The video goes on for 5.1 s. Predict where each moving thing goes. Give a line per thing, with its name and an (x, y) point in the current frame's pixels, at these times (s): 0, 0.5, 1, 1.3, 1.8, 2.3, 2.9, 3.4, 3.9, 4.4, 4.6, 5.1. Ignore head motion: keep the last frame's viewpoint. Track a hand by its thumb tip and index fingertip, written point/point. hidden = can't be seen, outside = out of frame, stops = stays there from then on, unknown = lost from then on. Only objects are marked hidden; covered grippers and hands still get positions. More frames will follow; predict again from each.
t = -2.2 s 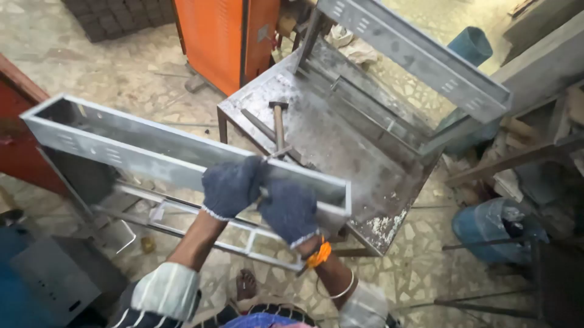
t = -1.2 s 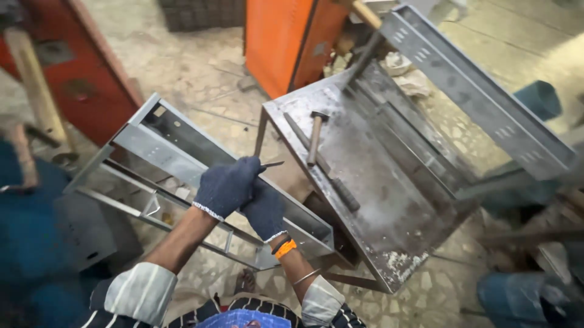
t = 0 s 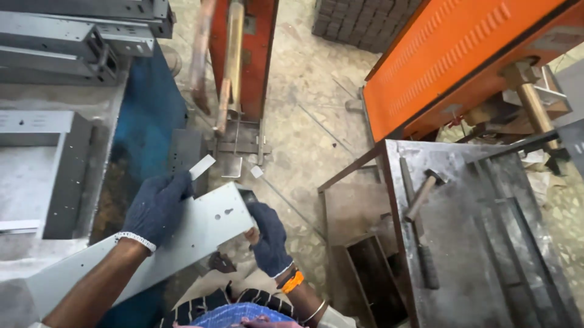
grey sheet-metal frame with cross braces: (160, 251) (156, 194) (169, 182) (167, 181) (174, 177) (173, 179) (174, 171) (172, 172) (176, 177) stops
small flat metal strip: (202, 167) (183, 95) (183, 82) (193, 125) (263, 132) (258, 123) (256, 83) (254, 113) (255, 118) (242, 102) hidden hidden
left hand: (185, 173)/(183, 192) (166, 110)/(174, 126) (171, 95)/(179, 106) (175, 134)/(185, 140) (193, 120)/(187, 92) (202, 105)/(201, 91) (203, 105)/(201, 92) (201, 104)/(203, 91) (201, 108)/(203, 96) stops
right hand: (249, 227)/(252, 208) (201, 173)/(241, 116) (213, 153)/(244, 106) (230, 142)/(251, 130) (274, 141)/(273, 138) (258, 124)/(257, 113) (263, 95)/(263, 85) (261, 122)/(259, 111) (262, 126)/(260, 116) (250, 108)/(247, 101) (249, 100)/(242, 98) (215, 134)/(248, 103)

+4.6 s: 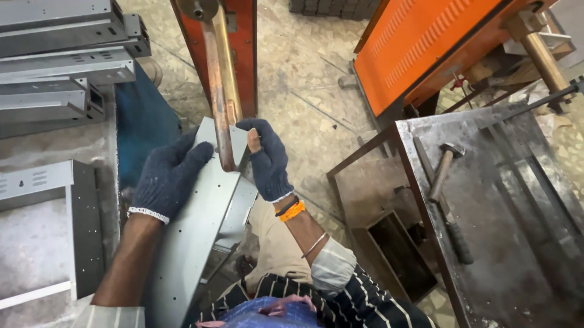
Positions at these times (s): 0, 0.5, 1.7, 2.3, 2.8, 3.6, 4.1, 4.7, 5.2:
grey sheet-metal frame with cross braces: (196, 223) (197, 225) (193, 237) (193, 236) (193, 237) (193, 227) (157, 215) (154, 223) (180, 268)
small flat metal strip: hidden hidden (250, 153) (252, 156) hidden hidden hidden (249, 192) (269, 191)
left hand: (207, 150)/(203, 135) (208, 150)/(204, 137) (200, 167)/(195, 150) (203, 170)/(196, 153) (203, 168)/(197, 151) (204, 153)/(199, 139) (196, 152)/(178, 133) (199, 159)/(186, 150) (201, 199)/(200, 194)
right hand: (251, 130)/(243, 127) (225, 172)/(250, 132) (243, 173)/(240, 143) (245, 157)/(239, 147) (224, 186)/(244, 147) (230, 175)/(247, 137) (229, 196)/(241, 151) (246, 195)/(246, 171) (280, 200)/(279, 192)

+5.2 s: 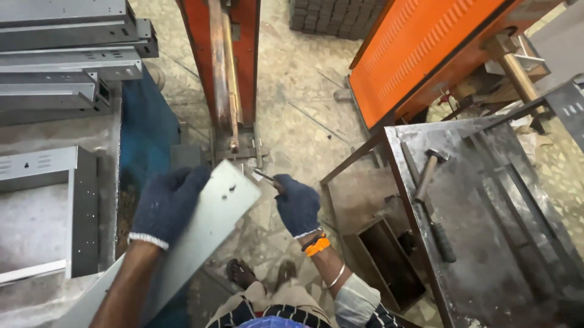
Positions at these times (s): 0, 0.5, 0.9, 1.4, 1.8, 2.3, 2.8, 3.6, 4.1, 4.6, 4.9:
grey sheet-metal frame with cross braces: (178, 246) (211, 290) (253, 249) (316, 238) (470, 215) (562, 182) (566, 192) (564, 188) (564, 188) hidden hidden
long flat file with black handle: (426, 202) (426, 202) (426, 202) (426, 202) (426, 202) (426, 202) (426, 202) (420, 179) (412, 179) (314, 163) (254, 173)
hammer with wooden handle: (427, 175) (427, 175) (427, 175) (427, 175) (429, 170) (432, 163) (434, 166) (436, 173) stops
small flat metal strip: (266, 178) hidden hidden hidden hidden hidden hidden hidden hidden (176, 159) (158, 127)
left hand: (204, 175)/(202, 174) (266, 211)/(256, 206) (185, 193)/(191, 195) (134, 204)/(144, 202) (310, 191)/(313, 192) (436, 189)/(433, 199) (436, 176)/(433, 185) (341, 176)/(340, 181) (312, 171)/(313, 176) (183, 142)/(185, 143) (179, 108)/(186, 113)
right hand: (276, 187)/(275, 179) (294, 209)/(287, 196) (307, 238)/(317, 219) (332, 237)/(363, 219) (463, 193)/(501, 194) (550, 135)/(580, 150) (558, 160)/outside (419, 182)/(430, 177) (403, 189)/(413, 187) (306, 167)/(300, 151) (257, 182)/(245, 160)

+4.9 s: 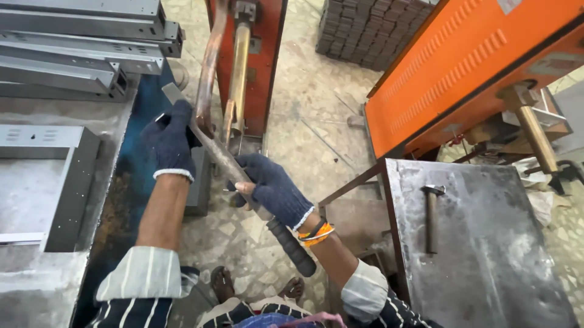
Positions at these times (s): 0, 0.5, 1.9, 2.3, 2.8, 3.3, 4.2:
long flat file with black handle: (239, 178) (249, 165) (177, 148) (222, 148) (240, 151) (248, 153) (235, 148)
left hand: (182, 103)/(189, 109) (180, 121)/(179, 125) (96, 129)/(105, 133) (140, 131)/(140, 135) (158, 139)/(163, 141) (169, 132)/(173, 136) (160, 131)/(161, 144)
right hand: (240, 187)/(235, 163) (342, 204)/(340, 194) (294, 162)/(296, 162) (330, 156)/(330, 159) (346, 164)/(344, 165) (354, 174)/(353, 175) (346, 169)/(340, 172)

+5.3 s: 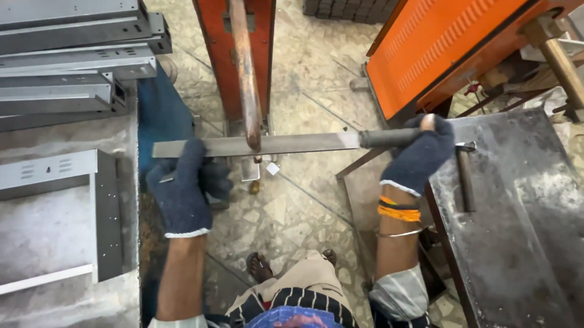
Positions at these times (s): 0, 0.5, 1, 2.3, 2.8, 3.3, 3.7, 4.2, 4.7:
grey sheet-metal frame: (55, 219) (55, 219) (55, 219) (55, 219) (55, 219) (42, 224) (70, 212) (173, 233) (383, 220)
long flat file with black handle: (292, 143) (224, 179) (351, 190) (449, 170) stops
small flat metal strip: (166, 180) hidden hidden hidden hidden hidden hidden hidden (331, 211)
left hand: (187, 145)/(193, 156) (161, 156)/(165, 162) (298, 184)/(300, 190) (339, 160)/(338, 164) (182, 183)/(182, 185) (99, 209)/(84, 217) (152, 204)/(141, 208) (302, 220)/(294, 219) (359, 215)/(352, 209)
right hand: (425, 115)/(417, 120) (299, 211)/(306, 200) (374, 223)/(381, 216) (388, 160)/(389, 152) (255, 204)/(253, 197) (211, 217)/(211, 208) (223, 211)/(225, 206) (296, 193)/(293, 190) (365, 178)/(349, 166)

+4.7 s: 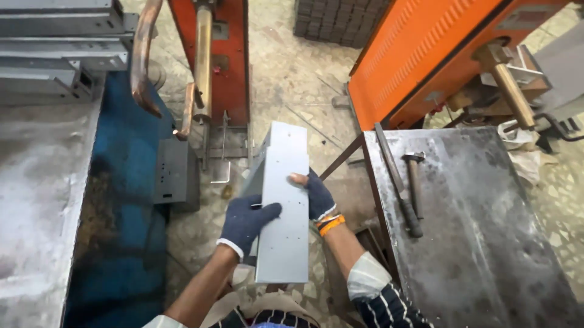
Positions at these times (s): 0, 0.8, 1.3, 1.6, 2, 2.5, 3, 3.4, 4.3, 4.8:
grey sheet-metal frame: (278, 205) (164, 259) (51, 188) (47, 172) outside (8, 160) (2, 146) (33, 146) (33, 148) (28, 139)
small flat metal strip: (256, 205) hidden hidden hidden hidden (124, 127) (141, 126) (149, 129) hidden hidden
left hand: (282, 210)/(280, 205) (222, 235)/(227, 234) (200, 223)/(209, 203) (169, 204)/(193, 185) (136, 145)/(113, 97) (129, 131)/(130, 119) (142, 131)/(146, 117) (165, 136)/(170, 117) (167, 129)/(166, 107) (158, 130)/(170, 115)
right hand: (296, 177)/(286, 166) (213, 177)/(203, 173) (185, 182)/(208, 133) (187, 193)/(205, 133) (187, 192)/(208, 133) (182, 190)/(199, 133) (181, 189)/(196, 131) (186, 191)/(200, 131) stops

